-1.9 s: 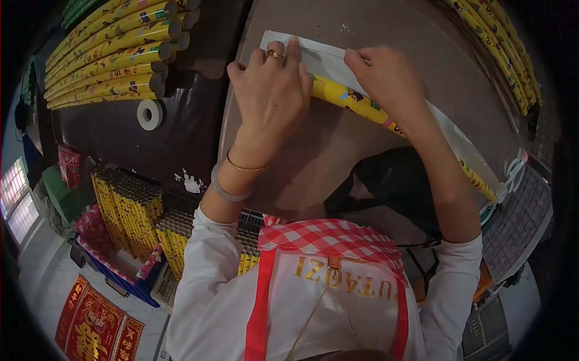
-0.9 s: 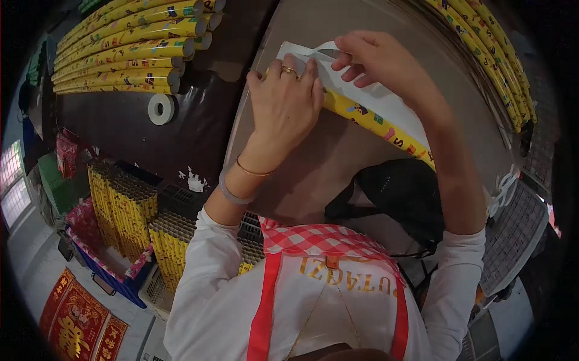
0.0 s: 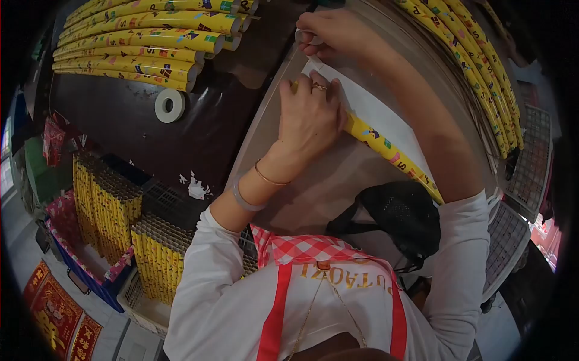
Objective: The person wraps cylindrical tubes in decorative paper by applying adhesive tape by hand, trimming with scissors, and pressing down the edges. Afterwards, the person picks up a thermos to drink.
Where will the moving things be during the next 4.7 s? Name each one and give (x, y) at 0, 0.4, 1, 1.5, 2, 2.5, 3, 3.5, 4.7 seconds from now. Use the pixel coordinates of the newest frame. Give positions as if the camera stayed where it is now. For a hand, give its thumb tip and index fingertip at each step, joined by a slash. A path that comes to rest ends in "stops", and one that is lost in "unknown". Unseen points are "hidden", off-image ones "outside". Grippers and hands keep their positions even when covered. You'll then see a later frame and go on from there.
small white tape roll: (310, 37) (303, 32) (287, 5) (501, 143) (498, 244) (474, 268) (440, 219) (400, 115) (395, 111)
left hand: (338, 104)/(335, 80) (337, 104)/(333, 81) (337, 104)/(333, 81) (341, 104)/(327, 89) (333, 84)/(323, 78) (445, 259)/(435, 249) (373, 180)/(365, 166) (309, 61)/(300, 55) (310, 63)/(300, 57)
right hand: (292, 2)/(296, 29) outside/(283, 18) outside (521, 142)/(505, 168) (512, 245)/(495, 264) (489, 262)/(473, 271) (437, 218)/(430, 218) (387, 109)/(385, 115) (385, 103)/(384, 109)

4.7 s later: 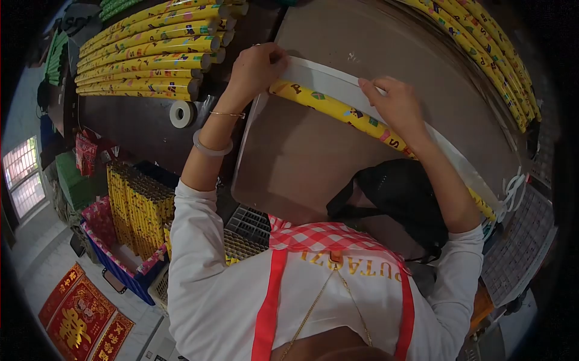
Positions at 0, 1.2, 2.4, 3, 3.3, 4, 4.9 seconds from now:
small white tape roll: (378, 89) (375, 88) (366, 87) hidden hidden hidden (403, 112)
left hand: (288, 61)/(281, 57) (287, 60)/(280, 56) (285, 59)/(275, 53) (339, 71)/(340, 67) (323, 70)/(320, 61) (319, 51)/(310, 47) (349, 75)/(336, 68)
right hand: (362, 83)/(369, 90) (362, 83)/(372, 87) (358, 84)/(367, 86) (358, 85)/(367, 88) (359, 85)/(366, 87) (358, 84)/(367, 88) (385, 92)/(396, 111)

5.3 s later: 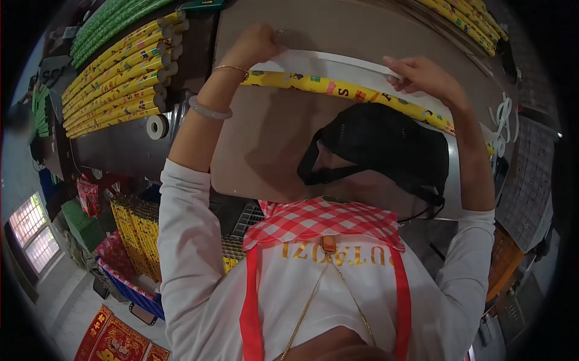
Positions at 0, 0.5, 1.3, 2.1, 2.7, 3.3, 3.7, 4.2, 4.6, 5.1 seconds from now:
small white tape roll: (397, 77) (409, 83) (423, 92) (424, 91) (426, 91) (412, 84) (405, 75) (394, 71) (383, 66) (396, 75)
left hand: (286, 50)/(274, 48) (284, 51)/(271, 50) (284, 51)/(275, 50) (291, 49)/(288, 45) (428, 96)/(426, 86) (413, 84)/(414, 74) (407, 80)/(400, 74) (397, 77)/(392, 73) (389, 71)/(385, 66) (401, 80)/(395, 74)
right hand: (386, 60)/(392, 79) (424, 86)/(433, 103) (416, 87)/(422, 90) (417, 84)/(424, 90) (423, 102)/(425, 94) (426, 92)/(427, 88) (413, 83)/(422, 88) (414, 86)/(425, 93) (412, 84)/(421, 90) (415, 86)/(425, 93)

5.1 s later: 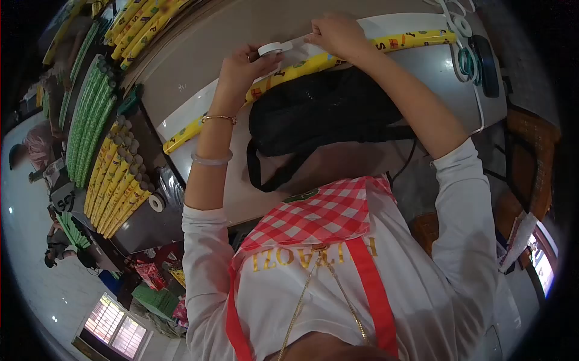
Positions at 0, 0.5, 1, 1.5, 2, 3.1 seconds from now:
small white tape roll: (270, 50) (291, 38) (302, 35) hidden hidden hidden
left hand: (274, 52)/(273, 48) (294, 49)/(281, 45) (298, 41)/(291, 35) (270, 60)/(263, 54) (270, 60)/(261, 55) (294, 66)/(292, 57)
right hand: (306, 39)/(323, 36) (317, 28)/(319, 28) (299, 35)/(301, 31) (312, 32)/(319, 33) (310, 35)/(330, 39) (302, 36)/(295, 30)

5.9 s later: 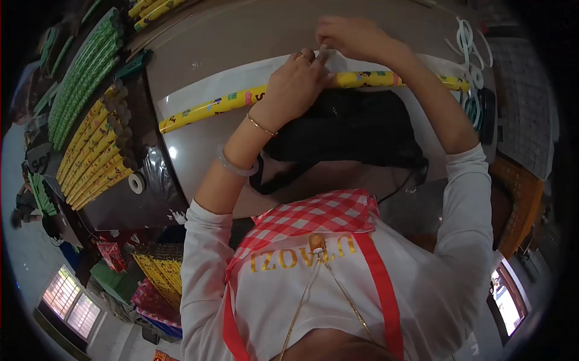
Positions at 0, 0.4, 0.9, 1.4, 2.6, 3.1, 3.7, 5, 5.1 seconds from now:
small white tape roll: hidden hidden hidden hidden (318, 54) (308, 57) (309, 61) (322, 63) (323, 61)
left hand: (331, 78)/(323, 62) (343, 75)/(328, 51) (342, 74)/(327, 53) (343, 76)/(326, 54) (322, 63)/(314, 40) (304, 63)/(294, 55) (306, 70)/(297, 63) (321, 71)/(310, 61) (321, 71)/(312, 62)
right hand: (326, 43)/(326, 40) (324, 43)/(326, 44) (320, 43)/(320, 43) (322, 45)/(319, 45) (321, 35)/(303, 21) (327, 48)/(324, 44) stops

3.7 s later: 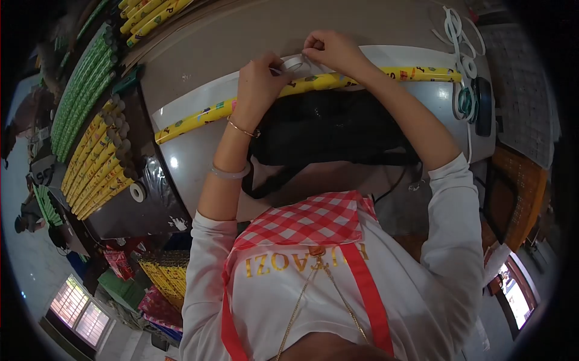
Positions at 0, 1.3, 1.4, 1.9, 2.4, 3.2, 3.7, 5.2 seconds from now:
small white tape roll: (291, 65) (305, 65) (305, 64) (303, 65) (299, 67) (288, 69) (286, 72) (286, 66)
left hand: (289, 74)/(280, 68) (303, 74)/(293, 65) (304, 74)/(295, 66) (301, 73)/(293, 63) (294, 75)/(287, 66) (286, 76)/(281, 70) (283, 78)/(279, 69) (286, 75)/(275, 69)

